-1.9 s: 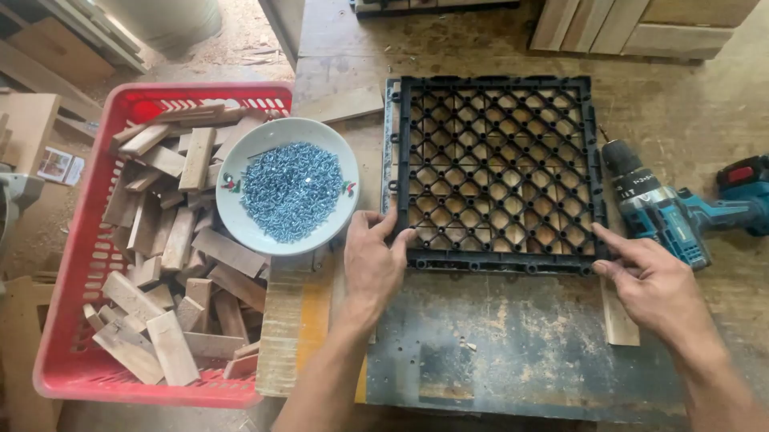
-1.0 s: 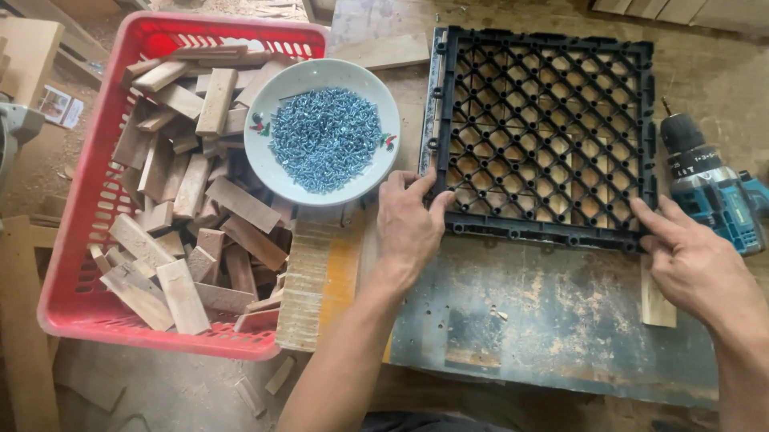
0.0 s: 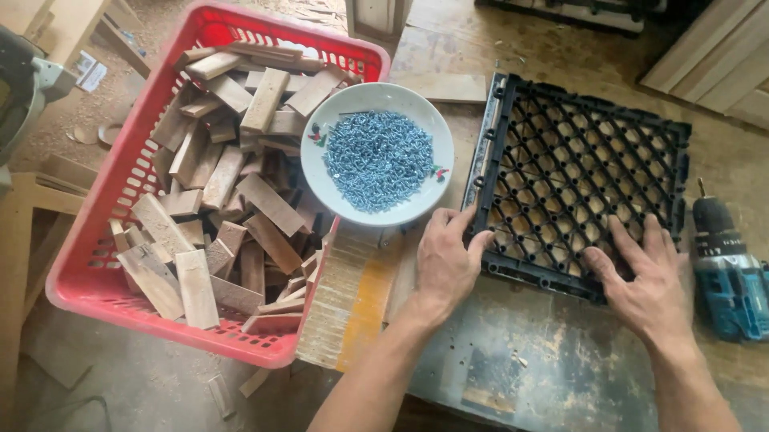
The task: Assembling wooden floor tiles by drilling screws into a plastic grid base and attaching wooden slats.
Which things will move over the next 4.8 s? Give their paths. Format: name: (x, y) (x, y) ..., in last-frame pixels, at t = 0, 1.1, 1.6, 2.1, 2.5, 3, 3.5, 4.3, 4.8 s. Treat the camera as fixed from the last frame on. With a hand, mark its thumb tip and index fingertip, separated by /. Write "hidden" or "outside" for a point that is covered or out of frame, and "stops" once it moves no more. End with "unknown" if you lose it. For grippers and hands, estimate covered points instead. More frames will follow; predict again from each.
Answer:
left hand: (490, 234)/(473, 203) (474, 225)/(474, 216) (468, 217)/(460, 205) (481, 215)/(469, 191) (482, 174)/(481, 144) (487, 180)/(495, 137) (493, 179)/(496, 139) (571, 193)/(538, 144) (568, 196)/(537, 146)
right hand: (592, 249)/(613, 215) (591, 247)/(607, 216) (581, 240)/(608, 206) (631, 227)/(660, 214) (636, 228)/(667, 206) (619, 234)/(641, 195) (612, 236)/(639, 201) (623, 201)/(672, 178) (625, 171)/(665, 154)

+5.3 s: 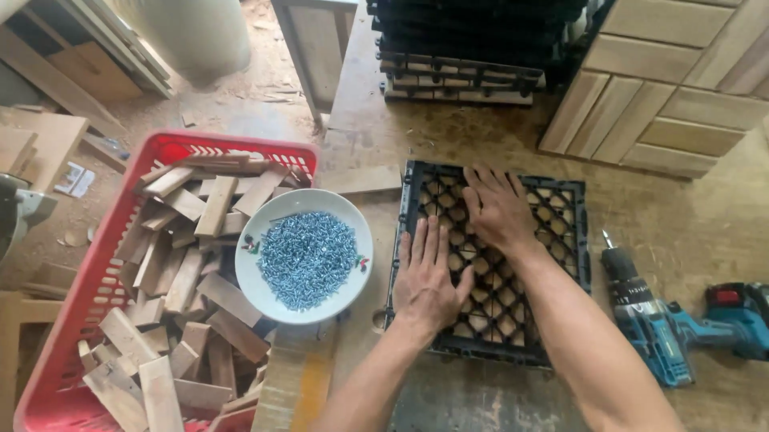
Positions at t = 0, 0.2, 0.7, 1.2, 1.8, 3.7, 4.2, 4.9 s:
blue cordless drill: (655, 341) (655, 341) (655, 341) (655, 341) (655, 341) hidden hidden (586, 243)
small silver screw: hidden hidden hidden hidden hidden hidden (453, 255) (440, 217)
left hand: (472, 269)/(444, 227) (462, 218)/(454, 192) (472, 188)/(445, 162) (472, 188)/(443, 164) (474, 183)/(449, 157) (318, 260)/(313, 251) (431, 251)/(439, 251) (430, 226)/(439, 226)
right hand: (466, 189)/(467, 170) (467, 189)/(468, 169) (530, 185)/(547, 163) (518, 218)/(538, 180) (519, 285)/(572, 245) unknown

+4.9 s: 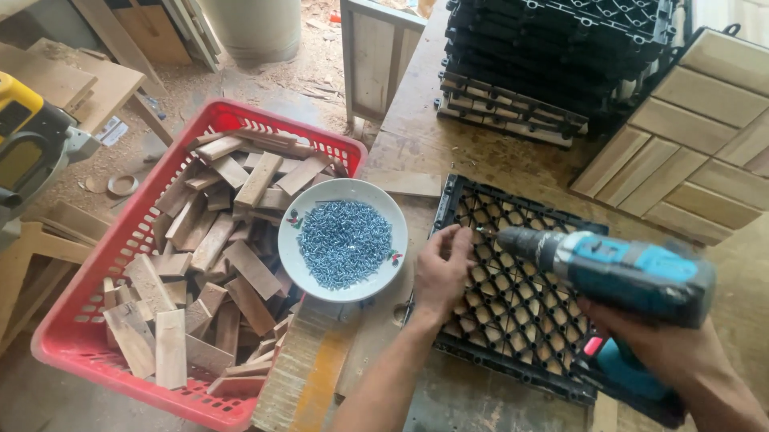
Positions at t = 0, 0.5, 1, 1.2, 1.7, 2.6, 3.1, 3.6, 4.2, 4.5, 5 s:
blue cordless drill: (619, 274) (529, 173) (498, 148) (497, 144) (508, 179) (638, 297) (613, 335) (620, 341) (522, 224) (492, 210) (484, 198)
small silver screw: hidden hidden hidden hidden hidden (353, 242) (459, 271) (471, 287) (449, 241) hidden hidden
left hand: (470, 237)/(473, 239) (505, 257)/(467, 217) (507, 257)/(468, 217) (507, 257)/(468, 217) (506, 257)/(467, 216) (348, 242)/(340, 239) (447, 258)/(455, 265) (463, 274)/(470, 286) (487, 299)/(455, 269) (484, 295)/(455, 268) (481, 293)/(455, 267)
right hand: (587, 308)/(601, 286) (532, 212)/(541, 195) (517, 195)/(517, 180) (518, 193)/(518, 175) (524, 219)/(528, 190) (619, 290)/(618, 313) (582, 342)/(592, 328) (653, 345)/(614, 324) (515, 246)/(554, 215) (491, 238)/(516, 215) (488, 237)/(504, 219)

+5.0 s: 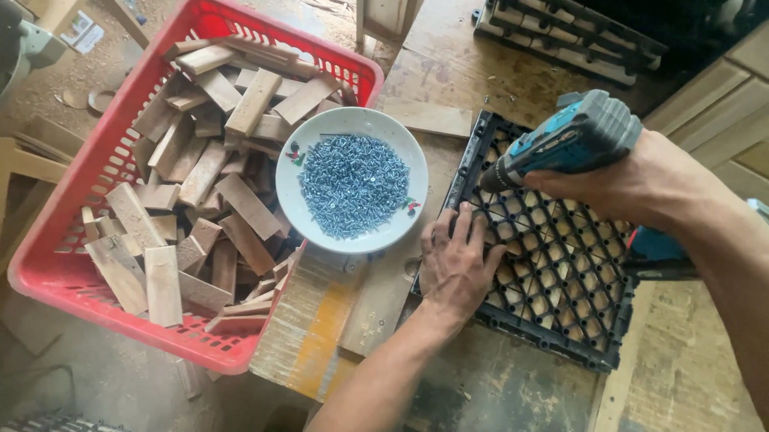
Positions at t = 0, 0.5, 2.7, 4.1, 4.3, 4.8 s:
blue cordless drill: (571, 139) (700, 265) outside outside outside outside
small silver screw: hidden hidden (648, 274) (678, 212) (679, 212) (671, 213)
left hand: (506, 251)/(479, 219) (387, 202)/(373, 186) (649, 257)/(640, 268) (634, 217)/(627, 211) (640, 218)/(629, 212) (632, 221)/(630, 217)
right hand: (534, 190)/(554, 168) (651, 275)/(670, 283) (726, 424)/(749, 388) outside outside (754, 281)/(759, 250)

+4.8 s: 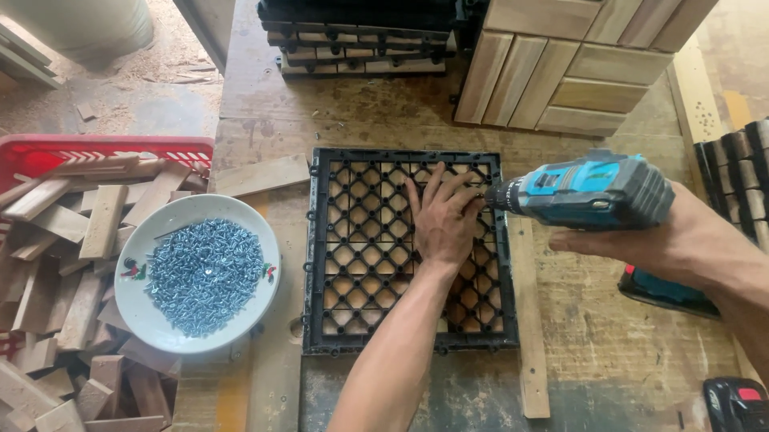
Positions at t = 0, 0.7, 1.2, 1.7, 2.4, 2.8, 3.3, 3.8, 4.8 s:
blue cordless drill: (589, 194) (604, 150) (579, 144) (571, 124) (567, 141) (689, 210) (672, 290) (652, 316) (667, 272)
small silver screw: (478, 197) (492, 176) hidden hidden hidden hidden hidden hidden hidden
small silver screw: hidden hidden hidden hidden hidden hidden hidden (489, 239) (510, 220)
left hand: (484, 199)/(482, 195) (517, 217)/(454, 160) (516, 215)/(455, 160) (515, 216)/(455, 161) (515, 215)/(456, 159) (399, 219)/(393, 188) (222, 265)/(214, 260) (469, 229)/(477, 230) (489, 224)/(500, 224)
right hand: (556, 239)/(562, 202) (575, 198)/(592, 204) (564, 193)/(577, 195) (569, 179)/(583, 180) (567, 197)/(555, 164) (622, 249)/(643, 262) (613, 316)/(634, 325) (594, 334)/(607, 300) (607, 295)/(631, 274)

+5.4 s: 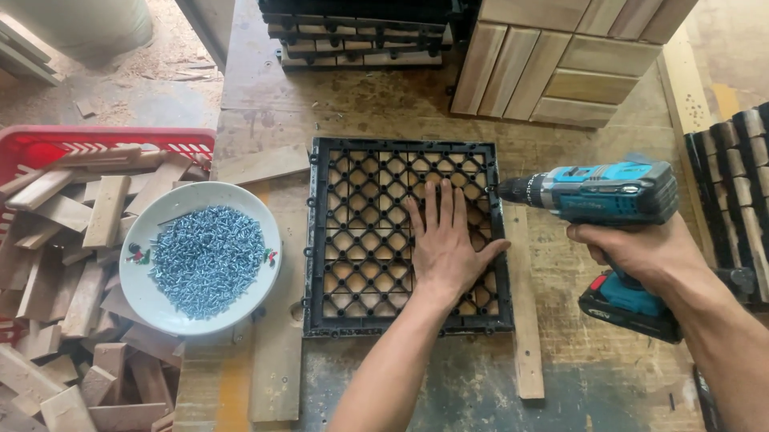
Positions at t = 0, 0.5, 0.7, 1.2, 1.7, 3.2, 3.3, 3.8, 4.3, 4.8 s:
blue cordless drill: (603, 194) (594, 185) (576, 156) (564, 146) (569, 208) (561, 176) (558, 174) (665, 216) (659, 247) (637, 253)
left hand: (509, 242)/(456, 190) (508, 242)/(456, 189) (506, 241)/(456, 189) (506, 241)/(456, 191) (505, 241)/(458, 189) (505, 241)/(459, 191) (505, 242)/(459, 192) (483, 238)/(455, 199) (231, 252)/(224, 247) (405, 230)/(403, 224)
right hand: (571, 233)/(588, 243) (568, 225)/(583, 227) (567, 206)/(563, 182) (559, 199)/(556, 178) (558, 242)/(567, 220) (556, 212)/(564, 188) (554, 211)/(566, 188) (602, 250)/(627, 262) (599, 274)/(630, 285) (582, 277)/(608, 270)

